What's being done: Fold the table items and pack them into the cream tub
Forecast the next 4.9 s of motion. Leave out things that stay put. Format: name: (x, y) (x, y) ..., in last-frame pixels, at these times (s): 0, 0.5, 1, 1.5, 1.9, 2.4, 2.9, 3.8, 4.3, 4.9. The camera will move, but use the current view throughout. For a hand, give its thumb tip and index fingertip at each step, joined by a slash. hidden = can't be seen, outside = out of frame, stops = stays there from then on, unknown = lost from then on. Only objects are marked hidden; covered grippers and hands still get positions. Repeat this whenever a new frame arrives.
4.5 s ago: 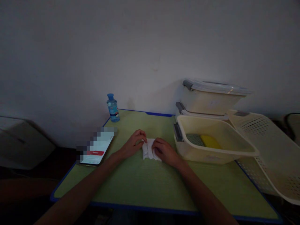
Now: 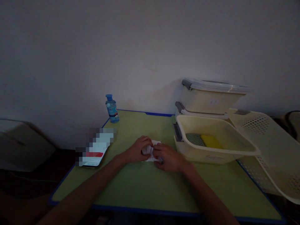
white cloth wipe: (151, 151) (153, 144) (151, 143) (152, 142) (152, 141) (150, 146) (150, 145) (150, 145) (153, 145) (155, 145)
left hand: (150, 155)/(153, 149) (150, 157)/(152, 145) (147, 154)/(153, 146) (148, 155)/(151, 148) (147, 148)/(152, 146) (148, 142)/(149, 143) (148, 138)/(147, 134) (147, 138)/(148, 140) (149, 142)/(153, 136) (154, 153)/(154, 140)
right hand: (156, 162)/(156, 162) (163, 146)/(159, 146) (155, 155)/(153, 152) (157, 151)/(152, 147) (159, 146)/(156, 144) (155, 146)/(154, 144) (156, 142)/(154, 140) (155, 142)/(152, 141) (155, 141)/(153, 143) (158, 142)/(152, 135)

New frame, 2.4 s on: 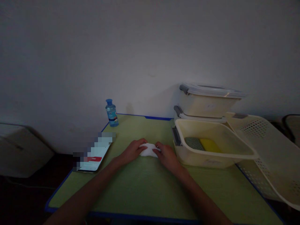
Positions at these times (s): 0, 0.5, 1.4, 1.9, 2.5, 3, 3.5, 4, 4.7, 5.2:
left hand: (147, 146)/(148, 147) (147, 142)/(146, 138) (146, 141)/(147, 144) (148, 146)/(152, 140) (153, 157)/(152, 144) (151, 158)/(152, 143) (151, 154)/(153, 143) (150, 149)/(153, 145) (158, 157)/(157, 151) (159, 161)/(159, 154)
right hand: (154, 150)/(153, 148) (155, 146)/(153, 144) (154, 145)/(151, 145) (154, 145)/(152, 147) (157, 146)/(151, 139) (152, 155)/(151, 142) (155, 152)/(152, 143) (155, 144)/(154, 140) (151, 147)/(146, 143) (156, 139)/(151, 141)

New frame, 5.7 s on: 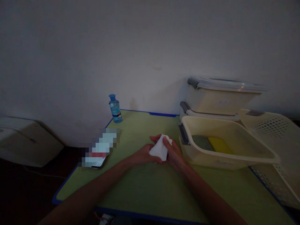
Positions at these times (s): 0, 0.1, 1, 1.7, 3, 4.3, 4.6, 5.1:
white cloth wipe: (160, 148) (160, 148) (161, 148) (160, 150) (152, 143) stops
left hand: (163, 163)/(165, 156) (162, 163)/(164, 157) (162, 163)/(163, 156) (160, 164)/(162, 159) (145, 131)/(144, 139) (149, 134)/(147, 137) (149, 134)/(147, 137) (147, 133)/(148, 136)
right hand: (163, 136)/(156, 136) (163, 136)/(157, 136) (167, 133)/(161, 135) (166, 134)/(162, 138) (152, 144)/(154, 144) stops

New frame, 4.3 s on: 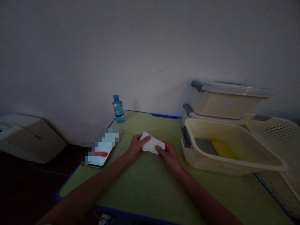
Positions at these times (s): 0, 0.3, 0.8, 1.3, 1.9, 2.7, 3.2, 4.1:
left hand: (152, 136)/(150, 138) (151, 135)/(149, 138) (150, 134)/(150, 137) (149, 133)/(150, 135) (149, 131)/(149, 135) (150, 133)/(148, 132) (151, 136)/(147, 129) (155, 139)/(156, 141)
right hand: (155, 145)/(155, 144) (155, 145)/(156, 145) (156, 145)/(156, 144) (158, 143)/(158, 143) (157, 145)/(158, 147) (163, 139)/(160, 141) (154, 146)/(153, 146) (150, 153)/(151, 157)

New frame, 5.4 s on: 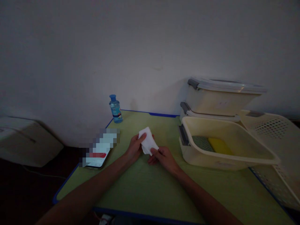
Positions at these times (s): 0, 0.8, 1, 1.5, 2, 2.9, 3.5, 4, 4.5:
white cloth wipe: (149, 141) (152, 139) (153, 139) (152, 140) (151, 144) (149, 151) (148, 153) (150, 153) (153, 152)
left hand: (148, 133)/(150, 135) (150, 135)/(152, 136) (152, 137)/(151, 138) (152, 137)/(150, 137) (149, 136)/(149, 138) (153, 140)/(154, 143) (151, 137)/(150, 145) (153, 138)/(151, 147) (154, 139)/(151, 145)
right hand: (150, 147)/(149, 159) (151, 148)/(151, 154) (151, 147)/(150, 152) (151, 147)/(149, 150) (149, 151)/(147, 158) (155, 148)/(158, 143) (155, 146)/(158, 148) (159, 140)/(159, 145) (156, 142)/(161, 140)

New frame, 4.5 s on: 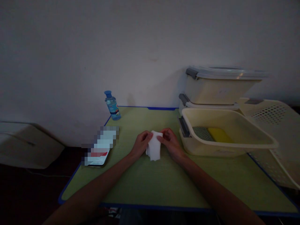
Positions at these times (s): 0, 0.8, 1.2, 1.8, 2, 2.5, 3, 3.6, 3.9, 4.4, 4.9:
white cloth wipe: (154, 146) (154, 140) (154, 140) (164, 129) (179, 119) (218, 106) (217, 117) (196, 136) (193, 139) (192, 141) (191, 140)
left hand: (155, 133)/(151, 139) (152, 131)/(151, 131) (152, 133)/(150, 133) (154, 125)/(156, 119) (167, 120)/(170, 113) (213, 116)/(211, 107) (211, 138)/(210, 130) (202, 152)/(207, 146) stops
right hand: (156, 136)/(162, 134) (152, 148)/(158, 131) (154, 149)/(157, 132) (168, 141)/(165, 118) (186, 126)/(184, 107) (223, 107)/(224, 99) (219, 114)/(219, 106) (199, 134)/(196, 129) (195, 136)/(193, 130) (194, 139)/(194, 134) (197, 148)/(190, 139)

